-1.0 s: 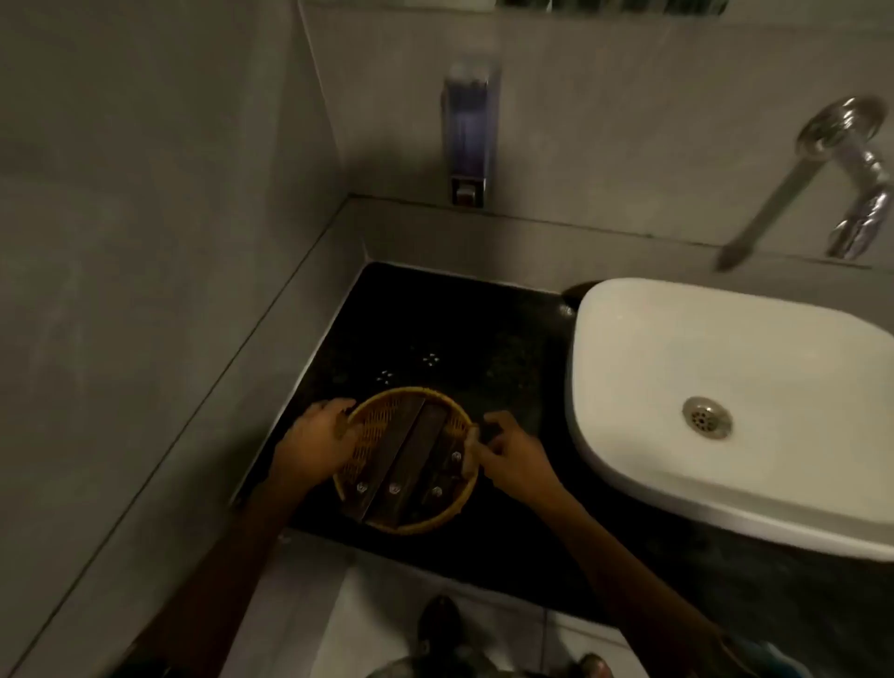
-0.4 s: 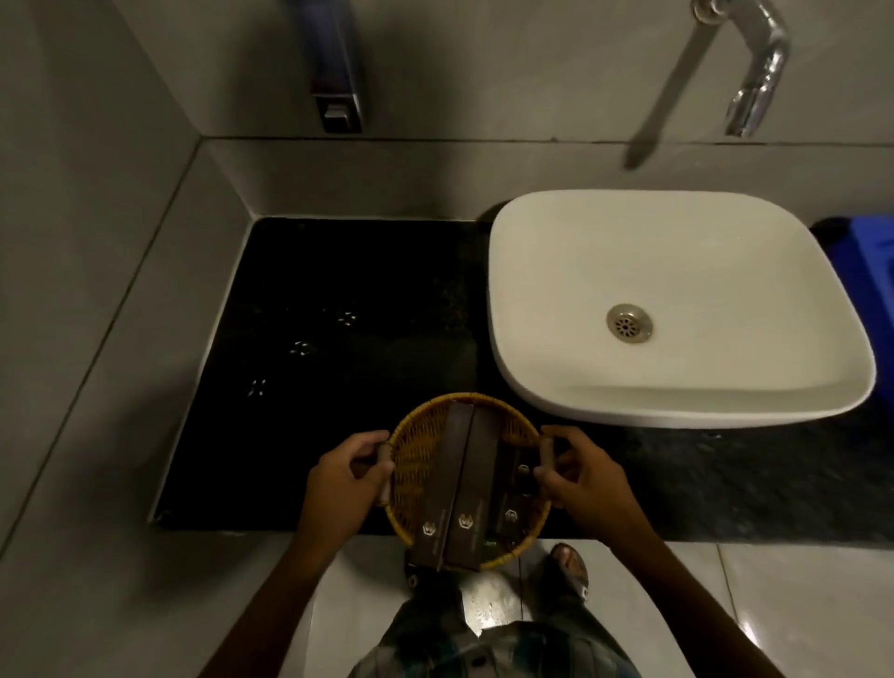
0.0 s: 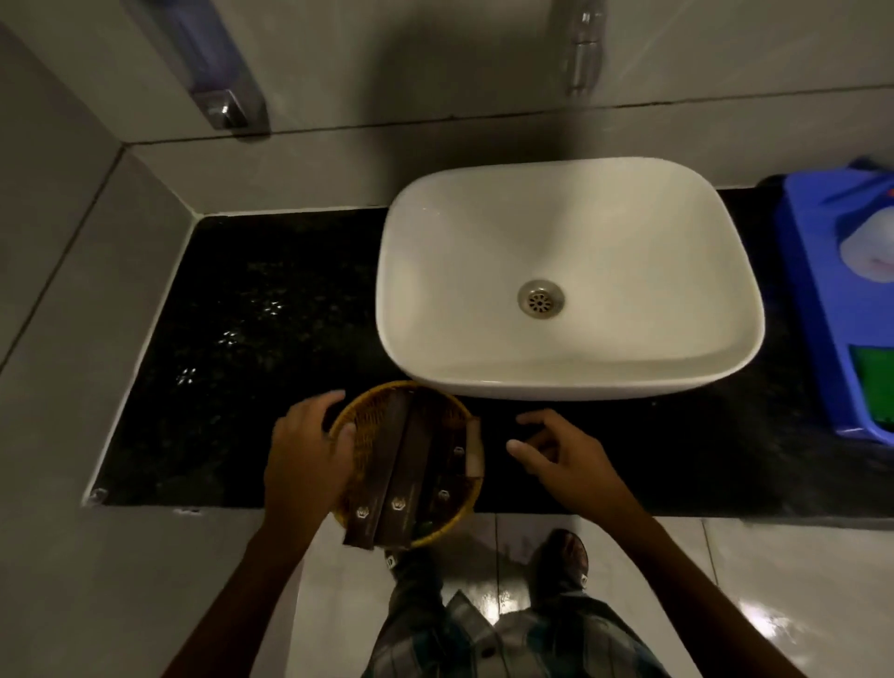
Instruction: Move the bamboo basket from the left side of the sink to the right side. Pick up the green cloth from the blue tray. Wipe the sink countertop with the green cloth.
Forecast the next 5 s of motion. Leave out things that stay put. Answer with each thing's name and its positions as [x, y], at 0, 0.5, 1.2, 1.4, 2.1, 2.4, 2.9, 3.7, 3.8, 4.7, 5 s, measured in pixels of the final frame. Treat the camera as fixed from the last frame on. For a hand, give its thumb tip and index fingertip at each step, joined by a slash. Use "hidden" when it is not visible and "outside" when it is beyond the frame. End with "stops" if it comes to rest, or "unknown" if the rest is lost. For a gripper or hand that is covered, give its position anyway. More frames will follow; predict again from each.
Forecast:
green cloth: [876, 384] outside outside outside [230, 404] [156, 445] [213, 387] [294, 305] [284, 295] [340, 249] [193, 293]
left hand: [348, 424]/[340, 393] outside outside [873, 321]/[879, 291] [230, 414]/[227, 419] [159, 458]/[145, 449] [167, 459]/[141, 432] [199, 375]/[179, 353] [202, 373]/[182, 354] stops
right hand: [507, 444]/[513, 420] outside outside outside [255, 376]/[264, 359] [184, 425]/[186, 383] [205, 415]/[215, 372] [276, 325]/[289, 288] [266, 316]/[279, 281] [306, 263]/[320, 236] [180, 329]/[170, 303]

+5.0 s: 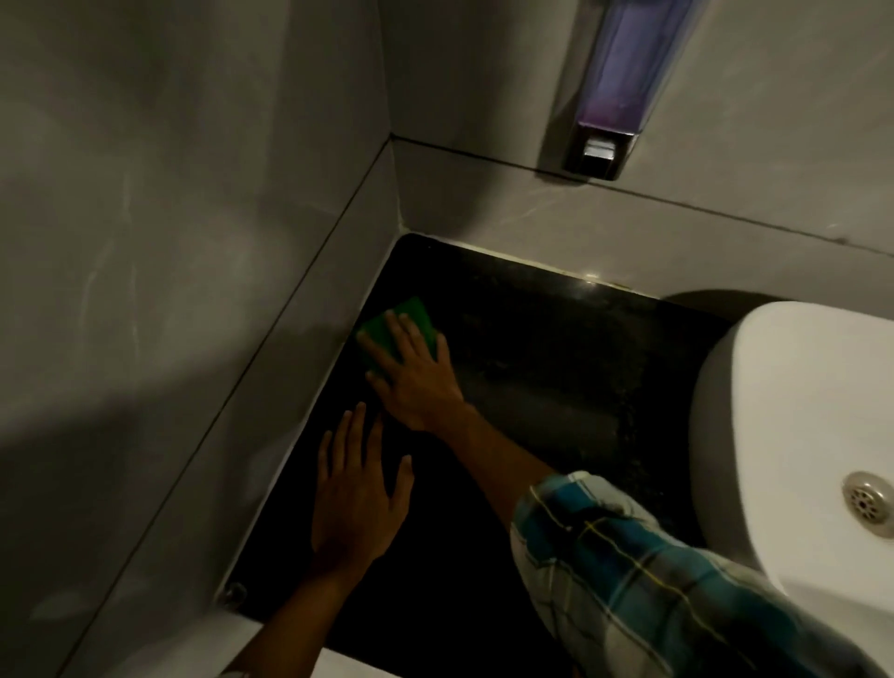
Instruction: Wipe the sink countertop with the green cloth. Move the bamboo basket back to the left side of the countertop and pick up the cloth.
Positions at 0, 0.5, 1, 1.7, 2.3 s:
round bamboo basket with brown boxes: [638, 659] [638, 659] outside [457, 496] [439, 488]
green cloth: [400, 337] [571, 368] [576, 393] [576, 393] [558, 376]
left hand: [405, 458]/[377, 417] [411, 464]/[383, 418] [592, 640]/[577, 606] [379, 458]/[384, 459] [360, 455]/[361, 452]
right hand: [373, 377]/[365, 338] [528, 380]/[553, 342] outside [551, 532]/[549, 534] [572, 372]/[574, 333]

